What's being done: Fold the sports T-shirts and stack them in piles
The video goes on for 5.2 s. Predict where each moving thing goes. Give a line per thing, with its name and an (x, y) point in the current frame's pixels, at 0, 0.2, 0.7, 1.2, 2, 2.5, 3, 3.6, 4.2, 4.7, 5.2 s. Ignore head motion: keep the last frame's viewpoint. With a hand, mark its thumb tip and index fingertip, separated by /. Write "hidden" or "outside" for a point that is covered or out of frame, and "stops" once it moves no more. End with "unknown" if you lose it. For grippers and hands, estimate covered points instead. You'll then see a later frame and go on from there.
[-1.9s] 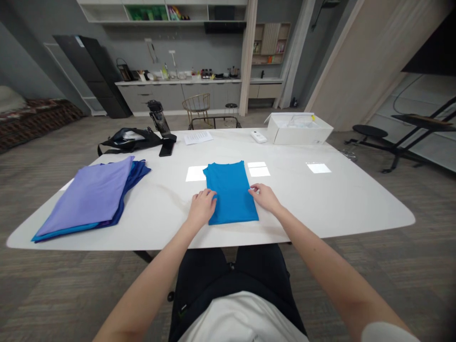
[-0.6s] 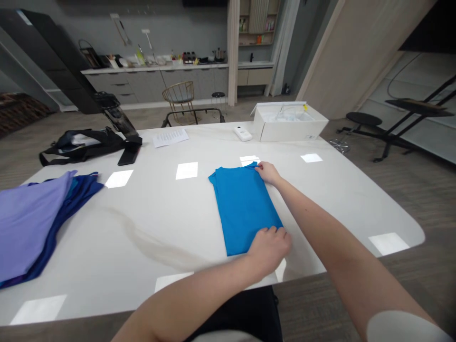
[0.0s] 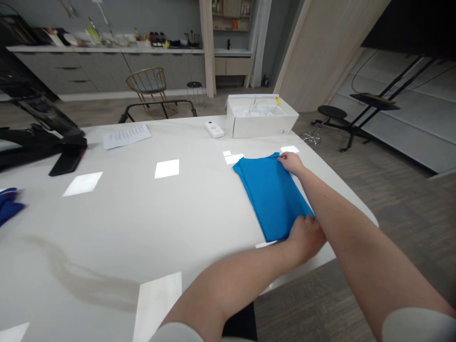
folded bright blue T-shirt: (273, 195) (276, 192) (280, 191) stops
lavender printed T-shirt: outside outside outside outside outside outside outside outside (132, 214) (144, 216) (154, 217)
left hand: (319, 231)/(317, 232) (315, 230)/(313, 229) (297, 231)/(294, 231) (283, 227)/(282, 227) (250, 240)/(250, 241) (83, 257)/(97, 250) outside (27, 257)/(37, 248) (123, 223)/(115, 209) (112, 227)/(123, 223) (138, 223)/(142, 208)
right hand: (278, 159)/(279, 158) (286, 159)/(286, 159) (288, 163)/(291, 167) (291, 168)/(297, 171) (269, 173)/(269, 173) (145, 203)/(147, 203) outside (58, 236)/(37, 234) (187, 194)/(188, 188) (179, 205)/(183, 198) (156, 242)/(155, 245)

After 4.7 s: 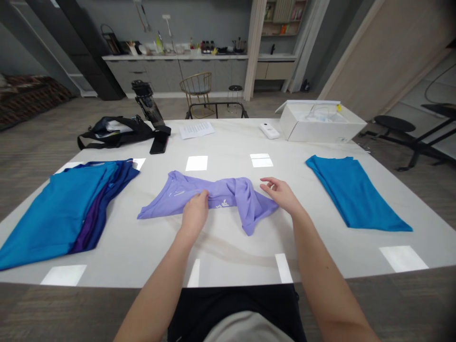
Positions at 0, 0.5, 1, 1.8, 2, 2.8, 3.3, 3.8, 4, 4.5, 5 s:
lavender printed T-shirt: (212, 196) (230, 195) (225, 205) (209, 217) (210, 217) (234, 215) (233, 214) (237, 210) (238, 211) (239, 208) (236, 199)
left hand: (206, 197)/(209, 196) (230, 197)/(228, 187) (222, 201)/(222, 203) (201, 202)/(200, 196) (198, 197)/(198, 198) (189, 192)/(188, 188) (187, 183)/(189, 186) (148, 199)/(143, 198) (169, 189)/(168, 183) (203, 176)/(199, 177) (192, 152)/(189, 153)
right hand: (260, 189)/(257, 185) (242, 215)/(242, 217) (241, 195)/(240, 200) (212, 195)/(215, 184) (220, 194)/(222, 194) (266, 197)/(265, 197) (243, 189)/(244, 190) (300, 198)/(301, 202) (293, 186)/(293, 182) (262, 174)/(264, 174) (253, 151)/(254, 151)

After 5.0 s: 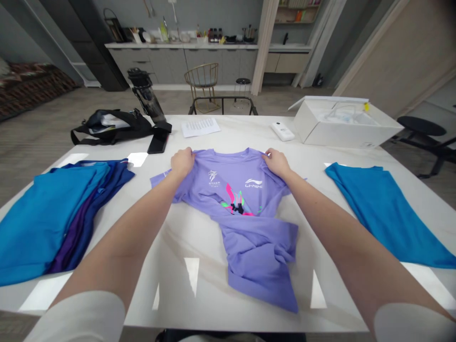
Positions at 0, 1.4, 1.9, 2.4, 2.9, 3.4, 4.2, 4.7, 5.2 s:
lavender printed T-shirt: (242, 212) (243, 190) (243, 203) (230, 214) (222, 236) (226, 230) (224, 221) (225, 218) (225, 212)
left hand: (194, 155)/(191, 154) (262, 207)/(261, 197) (265, 212)/(269, 208) (174, 258)/(183, 242) (124, 294)/(145, 279) (184, 233)/(193, 224) (162, 166)/(152, 166) (155, 166)/(151, 162) (197, 151)/(194, 149)
right hand: (264, 156)/(265, 156) (269, 202)/(269, 193) (269, 222)/(270, 211) (265, 262)/(257, 253) (281, 333)/(271, 316) (280, 223)/(280, 221) (283, 163)/(290, 165) (308, 164)/(312, 165) (270, 152)/(273, 151)

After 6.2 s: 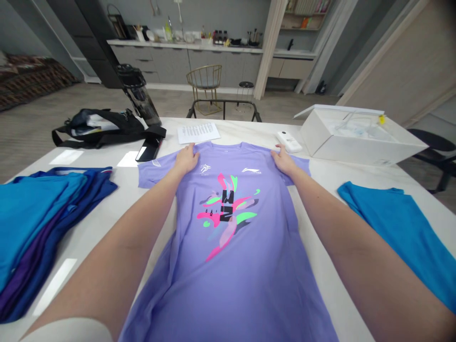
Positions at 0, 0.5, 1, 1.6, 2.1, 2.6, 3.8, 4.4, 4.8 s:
lavender printed T-shirt: (227, 221) (228, 226) (228, 226) (228, 226) (228, 226) (228, 226) (228, 231) (230, 238) (230, 241)
left hand: (197, 152)/(193, 143) (193, 173)/(188, 163) (209, 206)/(210, 190) (188, 243)/(197, 223) (194, 298)/(194, 262) outside outside outside outside
right hand: (273, 151)/(276, 147) (280, 169)/(288, 164) (260, 197)/(265, 183) (268, 230)/(269, 208) (269, 273)/(269, 243) outside/(305, 331) outside outside outside

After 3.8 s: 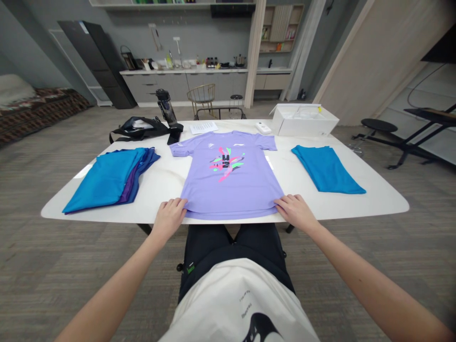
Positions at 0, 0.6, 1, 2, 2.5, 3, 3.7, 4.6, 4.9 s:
lavender printed T-shirt: (227, 170) (229, 172) (228, 173) (228, 179) (229, 185) (229, 184) (229, 184) (225, 183) (224, 183)
left hand: (184, 208)/(188, 203) (173, 212)/(177, 209) (178, 218)/(176, 221) (177, 152)/(176, 152) (176, 145)/(172, 149) (174, 145)/(171, 146) (208, 134)/(208, 136) (242, 131)/(242, 129) (243, 132)/(244, 133)
right hand: (279, 206)/(276, 203) (296, 205)/(292, 202) (291, 212)/(292, 214) (276, 154)/(277, 156) (273, 138)/(277, 138) (278, 140)/(280, 141) (242, 133)/(244, 134) (277, 139)/(279, 139) (277, 139)/(278, 141)

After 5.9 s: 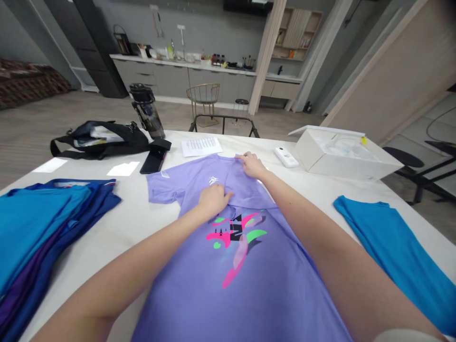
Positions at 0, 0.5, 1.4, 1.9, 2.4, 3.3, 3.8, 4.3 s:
lavender printed T-shirt: (234, 239) (232, 241) (224, 241) (223, 242) (227, 254) (224, 312) (224, 317) (221, 317)
left hand: (232, 191)/(226, 192) (231, 187)/(229, 192) (208, 158)/(206, 154) (232, 199)/(238, 194) (252, 252)/(260, 241) outside outside outside
right hand: (243, 163)/(235, 158) (247, 158)/(246, 157) (253, 157)/(252, 155) (243, 201)/(247, 203) (268, 268)/(269, 263) outside outside outside

